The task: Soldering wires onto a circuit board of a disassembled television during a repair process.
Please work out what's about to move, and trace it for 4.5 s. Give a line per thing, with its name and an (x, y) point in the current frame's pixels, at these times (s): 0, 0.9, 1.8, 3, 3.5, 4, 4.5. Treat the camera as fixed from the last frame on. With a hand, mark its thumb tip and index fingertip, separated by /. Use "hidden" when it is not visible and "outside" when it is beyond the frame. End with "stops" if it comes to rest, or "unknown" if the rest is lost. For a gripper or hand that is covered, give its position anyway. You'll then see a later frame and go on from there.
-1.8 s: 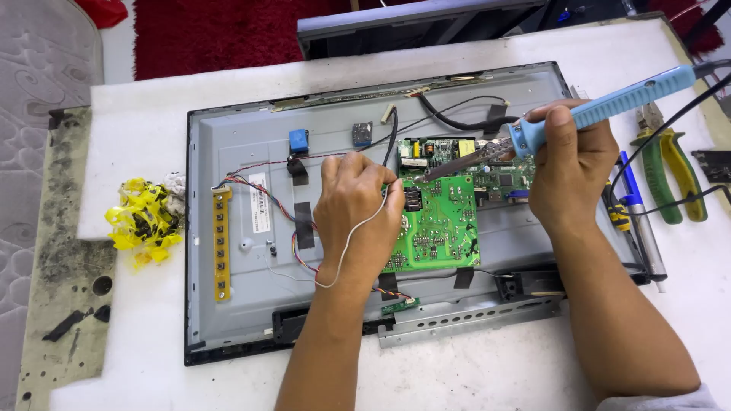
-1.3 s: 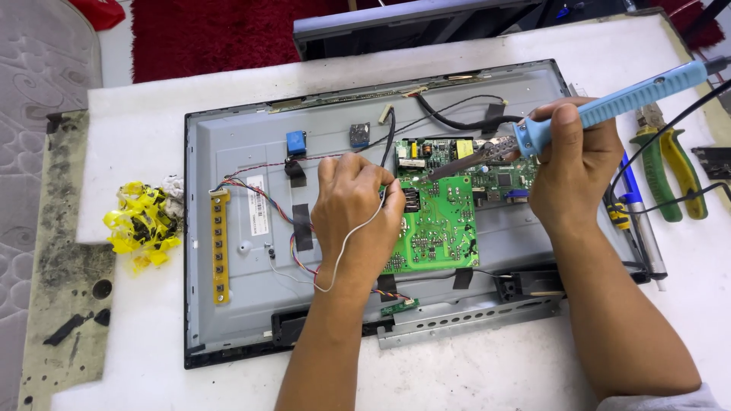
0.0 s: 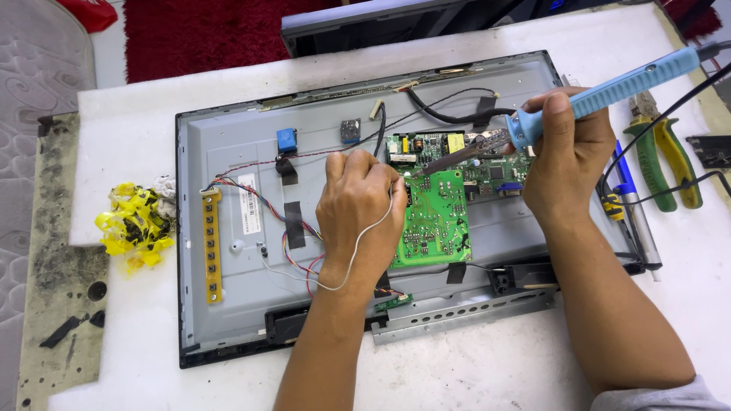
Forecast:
left hand: (398, 180)/(394, 182) (388, 177)/(383, 178) (400, 183)/(395, 189) (402, 189)/(399, 196) (400, 190)/(395, 194) (400, 190)/(397, 196) (406, 194)/(404, 198)
right hand: (558, 97)/(539, 105) (569, 95)/(547, 108) (562, 99)/(542, 108) (563, 102)/(541, 110) (559, 105)/(541, 111) stops

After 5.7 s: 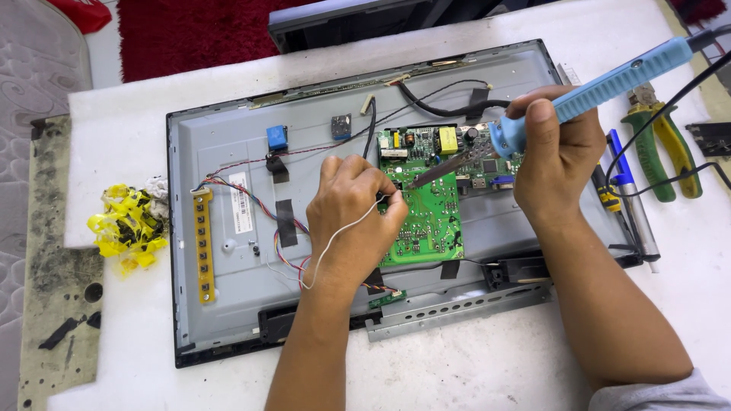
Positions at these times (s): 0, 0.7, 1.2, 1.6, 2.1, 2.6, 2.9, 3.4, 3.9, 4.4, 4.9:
blue soldering iron: (544, 116) (547, 115) (541, 117) (540, 116) (550, 114) (546, 116) (540, 117) (560, 111) (583, 102) (584, 104) (572, 108)
silver solder wire: (327, 244) (328, 245) (322, 244) (323, 245) (317, 244) (318, 245) (320, 246) (323, 248) (381, 258) stops
left hand: (390, 194)/(387, 201) (398, 198)/(394, 206) (392, 199)/(387, 206) (394, 200)/(389, 207) (380, 195)/(379, 202) (385, 199)/(381, 207) (388, 198)/(383, 204) (382, 194)/(380, 201) (427, 199)/(424, 208) (417, 196)/(414, 204) (427, 199)/(424, 205)
right hand: (543, 103)/(519, 108) (549, 101)/(524, 106) (541, 104)/(517, 109) (540, 102)/(517, 109) (552, 100)/(527, 106) (547, 103)/(522, 109) (539, 104)/(516, 108) (561, 96)/(537, 103) (590, 83)/(561, 91) (591, 85)/(558, 92) (578, 88)/(549, 96)

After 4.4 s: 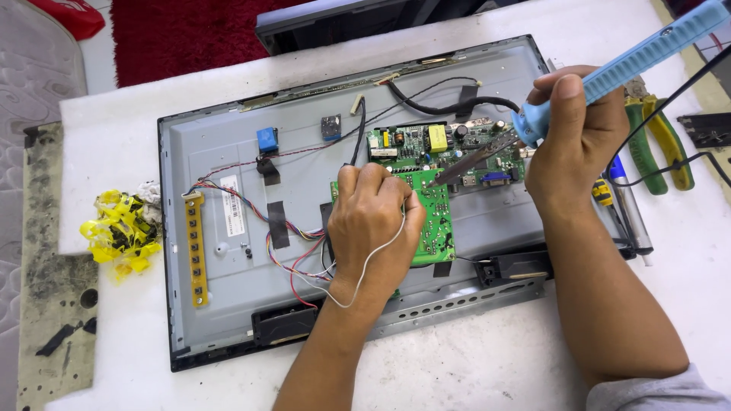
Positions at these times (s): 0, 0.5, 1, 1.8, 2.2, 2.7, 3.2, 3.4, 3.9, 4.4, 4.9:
silver solder wire: (369, 257) (374, 257) (365, 256) (364, 257) (359, 259) (362, 257) (370, 252) (367, 256) (372, 257) (377, 260) (387, 263)
left hand: (407, 194)/(404, 202) (417, 197)/(414, 203) (417, 202)/(413, 207) (409, 200)/(406, 204) (409, 202)/(407, 204) (414, 203)/(410, 208) (421, 203)/(418, 208) (410, 197)/(408, 203) (423, 202)/(420, 208) stops

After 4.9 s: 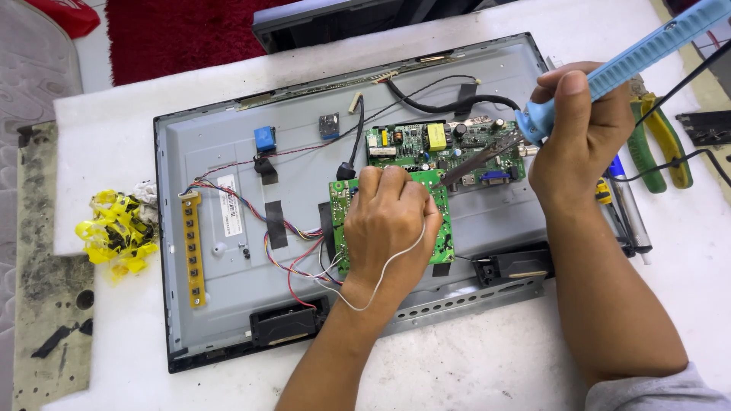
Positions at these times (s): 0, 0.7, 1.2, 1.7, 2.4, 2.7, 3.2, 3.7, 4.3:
blue soldering iron: (571, 96) (583, 92) (582, 91) (580, 90) (533, 120) (546, 160) (507, 169) (517, 136) (519, 98)
silver solder wire: (386, 263) (384, 263) (394, 261) (387, 260) (227, 256) (235, 269) (252, 276) (286, 282) (242, 247)
green circuit board: (392, 223) (392, 223) (392, 223) (392, 223) (392, 223) (392, 223) (388, 222) (411, 198) (415, 201)
left hand: (423, 197)/(417, 207) (416, 192)/(413, 203) (433, 200)/(427, 206) (416, 190)/(413, 198) (306, 211)/(307, 215) (316, 229)/(320, 235) (335, 242)/(336, 249) (365, 245)/(363, 246) (328, 167)/(319, 171)
right hand: (578, 75)/(549, 85) (588, 72)/(558, 83) (587, 71)/(558, 83) (585, 69)/(555, 82) (536, 103)/(521, 108) (558, 148)/(548, 136) (521, 159)/(510, 143) (533, 122)/(517, 112) (525, 84)/(505, 77)

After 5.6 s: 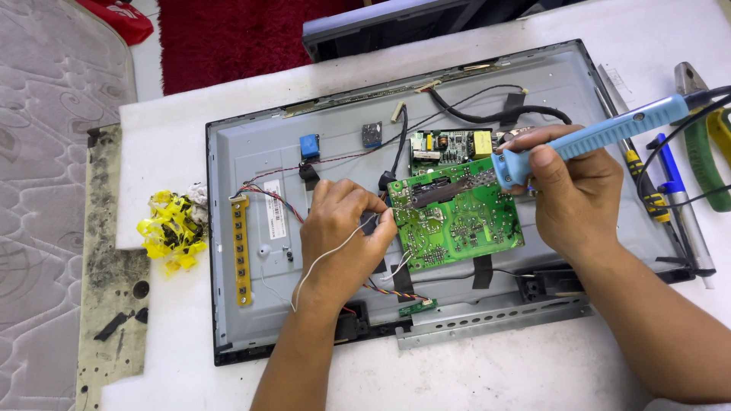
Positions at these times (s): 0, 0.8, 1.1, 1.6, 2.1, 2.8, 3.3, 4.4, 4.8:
silver solder wire: (316, 260) (319, 264) (323, 266) (326, 269) (331, 271) (330, 271) (332, 271) (334, 271) (345, 278)

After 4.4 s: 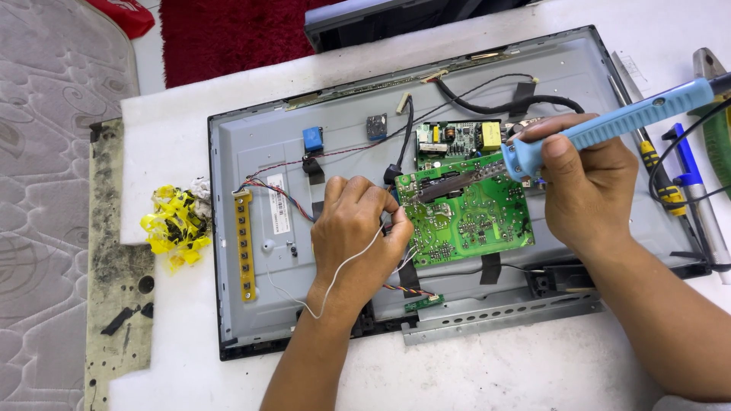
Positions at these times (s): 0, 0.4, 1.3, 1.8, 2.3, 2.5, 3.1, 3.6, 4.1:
blue soldering iron: (555, 145) (558, 152) (567, 167) (572, 162) (567, 165) (567, 164) (569, 164) (566, 165) (563, 166)
silver solder wire: (339, 266) (351, 273) (349, 278) (337, 272) (341, 274) (344, 275) (334, 270) stops
right hand: (552, 141)/(529, 138) (555, 151)/(535, 144) (547, 170)/(537, 155) (556, 164)/(541, 152) (553, 167)/(538, 156) (549, 167)/(537, 156) (556, 168)/(539, 155) (551, 169)/(535, 156) (548, 170)/(534, 158)

